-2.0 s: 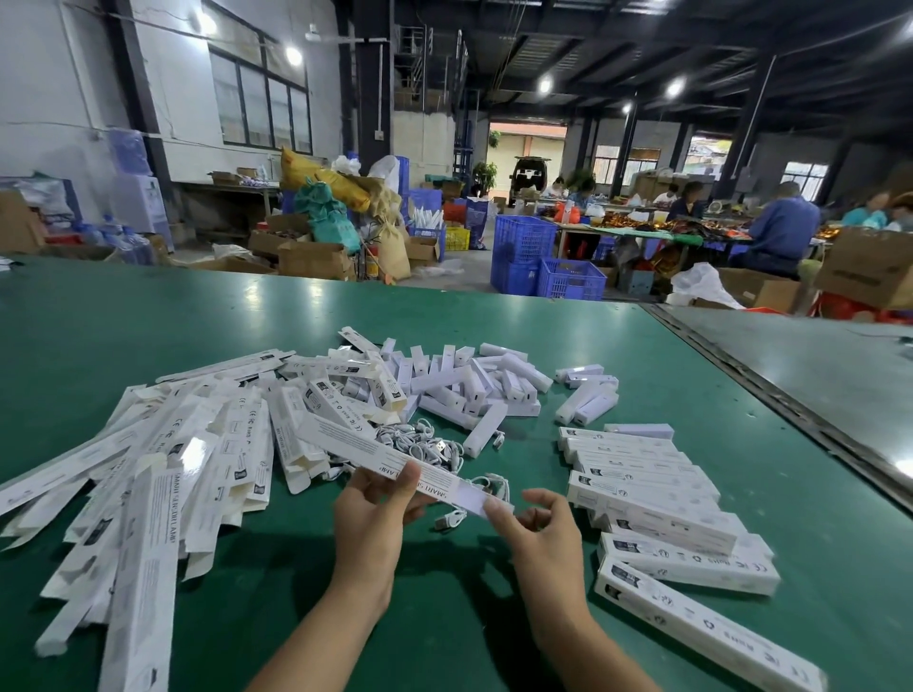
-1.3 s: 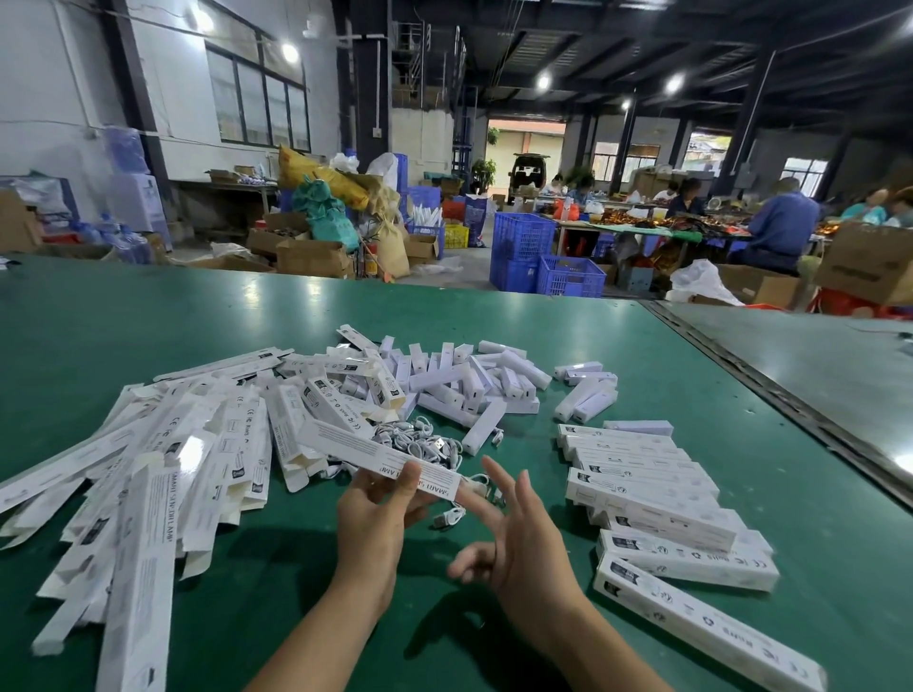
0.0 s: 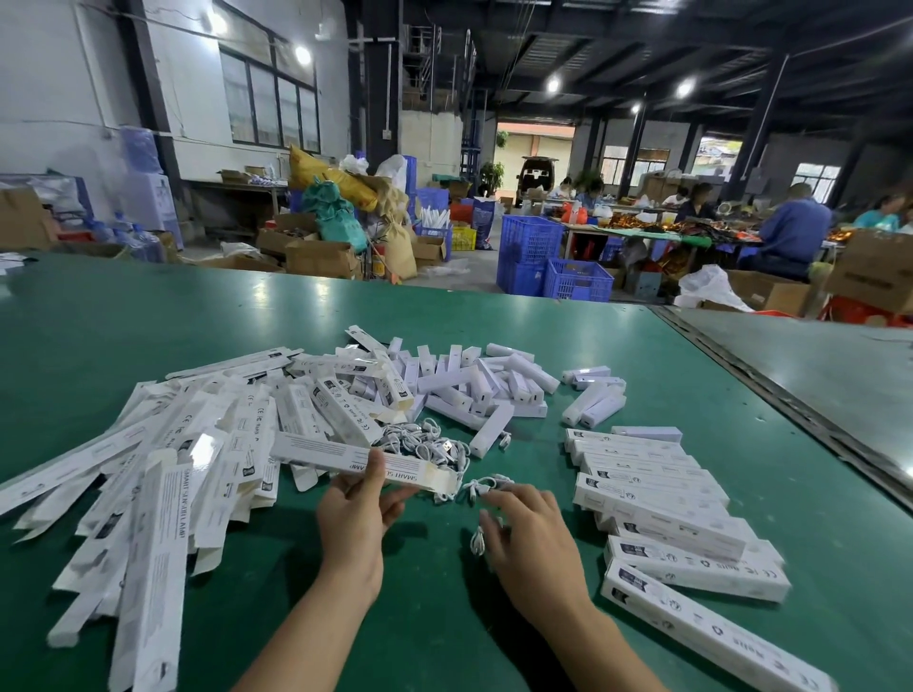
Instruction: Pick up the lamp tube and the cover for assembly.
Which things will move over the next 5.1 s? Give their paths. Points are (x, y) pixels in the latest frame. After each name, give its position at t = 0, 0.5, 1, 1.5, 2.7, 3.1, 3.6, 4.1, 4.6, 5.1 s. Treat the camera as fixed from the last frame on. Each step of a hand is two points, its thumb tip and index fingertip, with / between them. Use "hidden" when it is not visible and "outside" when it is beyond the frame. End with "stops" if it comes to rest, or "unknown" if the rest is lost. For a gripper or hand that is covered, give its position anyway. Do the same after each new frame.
white lamp carton: (359, 462) (365, 464) (390, 463) (408, 468) (454, 457) (452, 458) (458, 464) (460, 470) (464, 471) (488, 450)
coiled white cable: (479, 541) (490, 531) (480, 497) (487, 512) hidden hidden hidden hidden hidden hidden
left hand: (381, 453)/(373, 473) (385, 453)/(379, 474) (426, 469)/(421, 465) (449, 478)/(432, 465) (490, 513)/(469, 448) (470, 487)/(471, 458) (460, 483)/(479, 466) (460, 491)/(480, 470) (468, 489)/(490, 480) (479, 497)/(501, 484)
right hand: (478, 510)/(478, 487) (475, 535)/(480, 477) (471, 515)/(479, 497) (483, 507)/(496, 492) (485, 509)/(503, 522) (478, 507)/(468, 509) (468, 520)/(474, 492) (481, 511)/(484, 502) (479, 511)/(484, 506) (477, 498)/(472, 515)

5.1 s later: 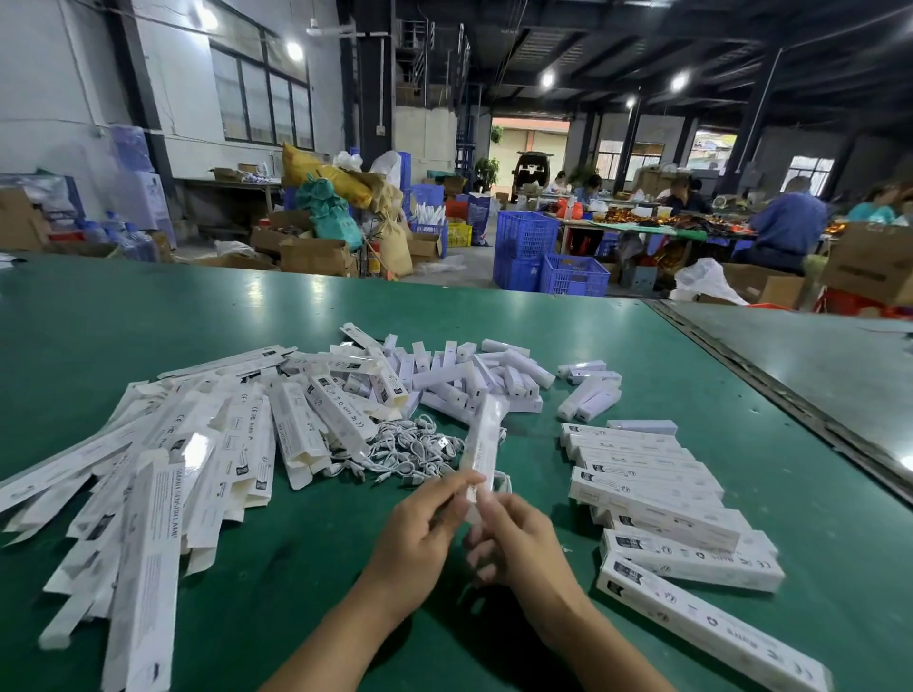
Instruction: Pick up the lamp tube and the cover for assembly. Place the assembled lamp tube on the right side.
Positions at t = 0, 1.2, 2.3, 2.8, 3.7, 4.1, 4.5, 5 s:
white lamp carton: (482, 445) (690, 516) stops
white lamp carton: (341, 411) (341, 411) (433, 450) (416, 492) (442, 450) (431, 443) (460, 444) (449, 452)
left hand: (473, 492)/(495, 479) (344, 449)/(365, 438) (487, 532)/(470, 512) (399, 451)/(414, 441) (494, 525)/(455, 442) (481, 510)/(451, 446) (465, 500)/(471, 462) (459, 491)/(464, 454)
right hand: (471, 493)/(467, 510) (543, 476)/(538, 462) (471, 498)/(478, 473) (468, 518)/(468, 480) (483, 493)/(496, 502) (487, 499)/(481, 503) (469, 513)/(481, 511) (460, 532)/(459, 502)

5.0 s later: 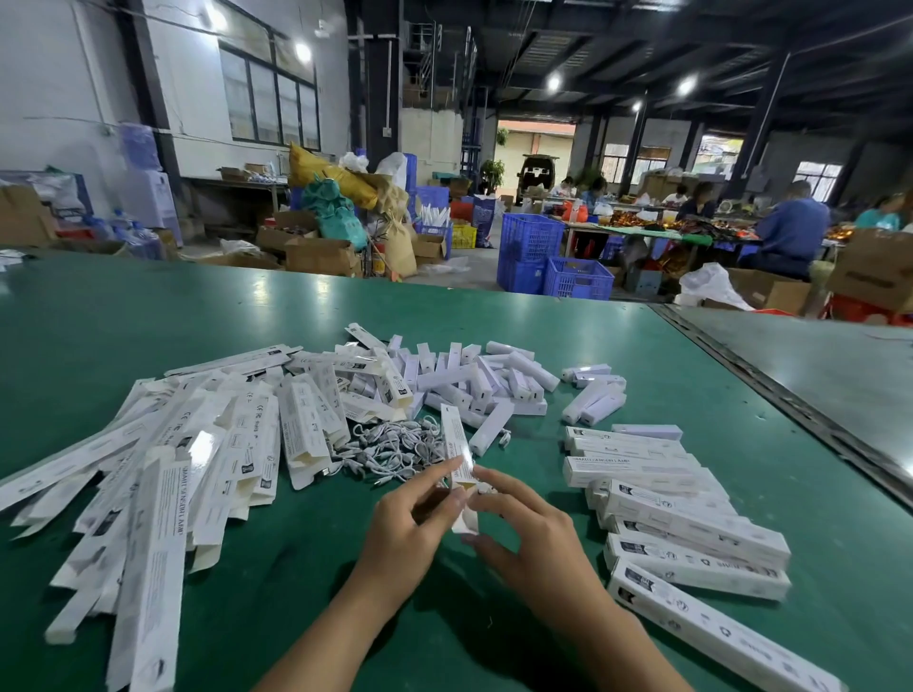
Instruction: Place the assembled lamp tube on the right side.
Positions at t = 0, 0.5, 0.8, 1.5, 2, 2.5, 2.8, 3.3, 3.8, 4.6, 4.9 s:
white lamp carton: (456, 454) (455, 457) (458, 453) (493, 456) (446, 474) (400, 469) (380, 465) (379, 462) (366, 459) (359, 457) (355, 457)
white lamp tube: (492, 427) (492, 427) (492, 427) (492, 427) (492, 427) (492, 427) (491, 420) (498, 427) (488, 445) (486, 479) (479, 486)
left hand: (464, 493)/(469, 456) (468, 498)/(477, 470) (467, 499)/(481, 468) (473, 492)/(490, 481) (405, 465)/(432, 470) (395, 455)/(404, 480) (368, 450)/(384, 475) (368, 448)/(387, 474) (356, 446)/(376, 463) (349, 447)/(369, 467) (349, 446)/(368, 466)
right hand: (465, 534)/(464, 504) (485, 509)/(486, 498) (488, 508)/(484, 502) (498, 506)/(509, 468) (474, 523)/(482, 500) (506, 459)/(502, 458) (473, 443)/(474, 432) (501, 456)/(499, 446) (517, 473)/(518, 464) (512, 517)/(511, 485) (512, 524)/(504, 492)

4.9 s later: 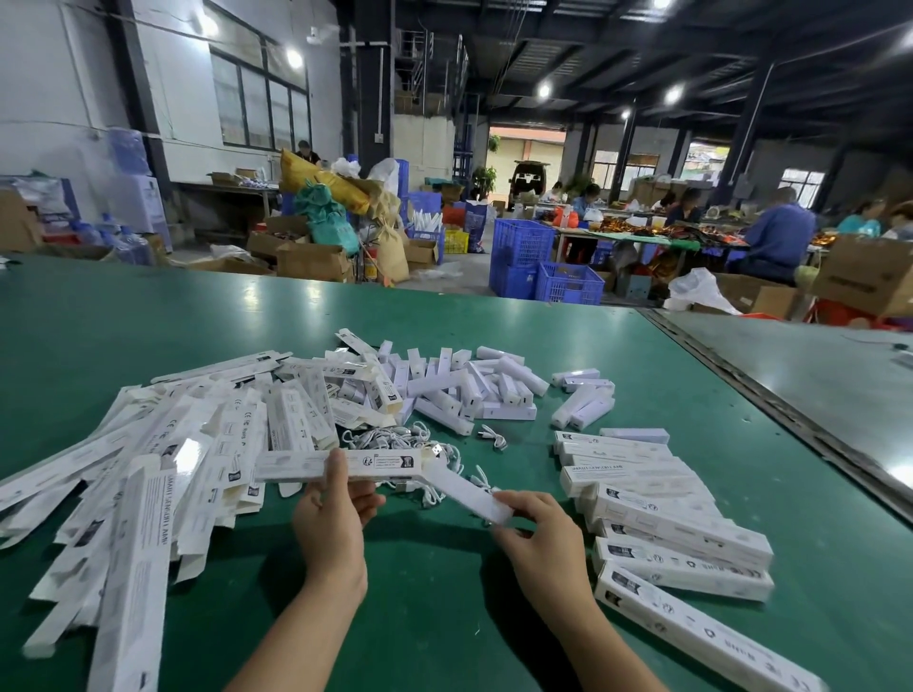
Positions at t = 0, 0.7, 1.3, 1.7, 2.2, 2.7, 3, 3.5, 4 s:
white lamp carton: (344, 464) (388, 468) (409, 475) (389, 470) (387, 471) (385, 471) (386, 472) (393, 468) (398, 467)
coiled white cable: (485, 492) (485, 492) (485, 492) (485, 492) (487, 537) (477, 535) (486, 526) (479, 515) (484, 515)
left hand: (337, 452)/(356, 472) (375, 454)/(385, 484) (405, 459)/(421, 499) (379, 457)/(390, 490) (374, 458)/(387, 492) (372, 457)/(384, 493) (371, 457)/(382, 492) (386, 456)/(395, 491) (397, 458)/(403, 497)
right hand: (500, 529)/(492, 497) (477, 530)/(478, 496) (456, 533)/(464, 464) (479, 507)/(487, 473) (509, 531)/(494, 512) (452, 538)/(462, 515) (475, 537)/(479, 505) (476, 528)/(484, 476) (481, 525)/(501, 469)

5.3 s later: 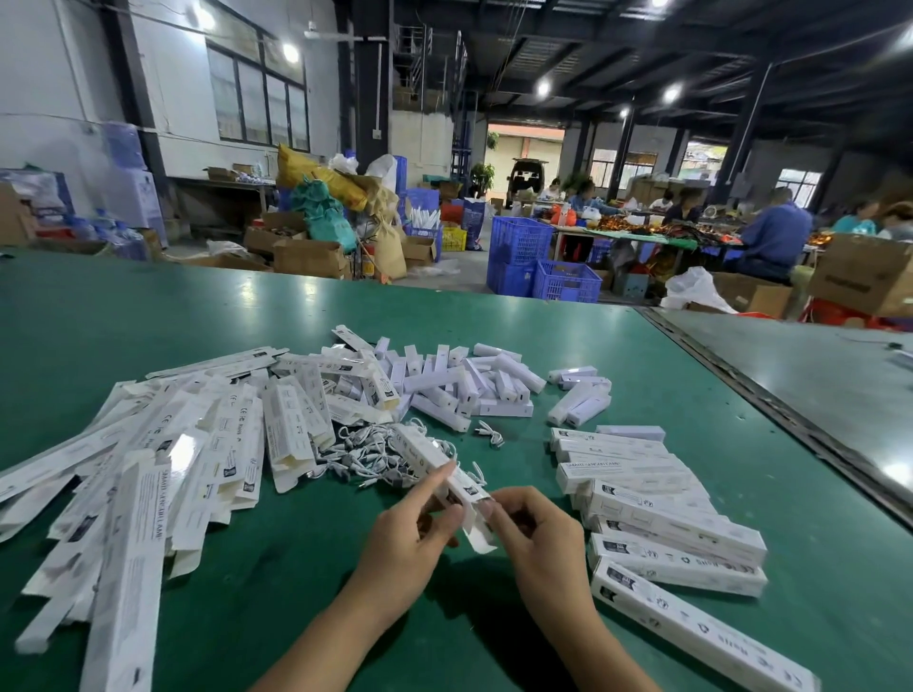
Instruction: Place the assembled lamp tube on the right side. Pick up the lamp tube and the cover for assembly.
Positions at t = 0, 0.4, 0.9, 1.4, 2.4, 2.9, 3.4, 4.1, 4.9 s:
white lamp carton: (445, 475) (431, 473) (433, 474) (433, 475) (449, 464) (449, 469) (477, 443) (589, 449) (589, 449)
white lamp carton: hidden hidden hidden hidden hidden hidden hidden (242, 453) (216, 467)
left hand: (469, 506)/(456, 453) (464, 515)/(454, 475) (454, 492)/(454, 476) (457, 497)/(458, 476) (465, 513)/(468, 482) (456, 504)/(475, 482) (449, 503)/(461, 450) (324, 475)/(255, 453) (272, 480)/(243, 459)
right hand: (482, 509)/(484, 511) (476, 508)/(478, 513) (464, 522)/(460, 504) (473, 513)/(467, 504) (467, 513)/(477, 494) (479, 502)/(463, 498) (484, 495)/(464, 498) (539, 481)/(531, 465) (529, 484)/(515, 476)

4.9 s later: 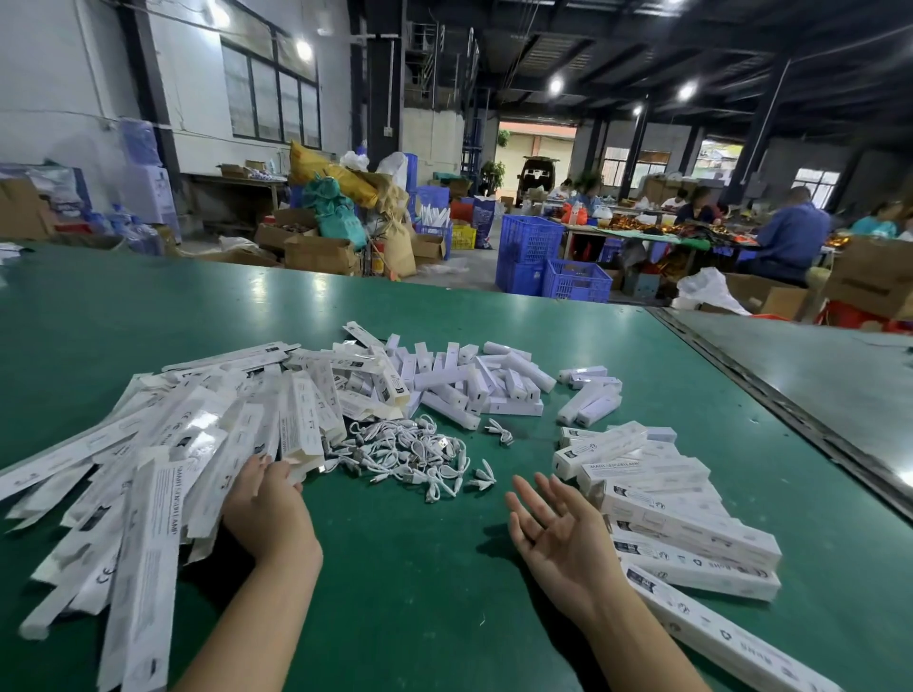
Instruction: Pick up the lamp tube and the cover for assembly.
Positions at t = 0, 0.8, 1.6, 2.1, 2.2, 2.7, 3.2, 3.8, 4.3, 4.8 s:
white lamp carton: (231, 459) (504, 462) (409, 471) (420, 499) (421, 492) (484, 464) (466, 457) (459, 458) (458, 456) (467, 458)
left hand: (285, 473)/(257, 452) (490, 548)/(517, 524) (427, 463)/(420, 456) (421, 474)/(429, 459) (423, 466)/(432, 450) (501, 540)/(502, 478) (472, 513)/(473, 473) (469, 501)/(468, 472) (459, 494)/(467, 470) (485, 518)/(478, 484)
right hand: (540, 482)/(526, 474) (514, 474)/(465, 492) (443, 526)/(433, 476) (442, 538)/(447, 492) (447, 529)/(454, 490) (510, 481)/(490, 490) (487, 510)/(491, 503) (470, 517)/(470, 496) (482, 506)/(477, 497) (481, 511)/(490, 495)

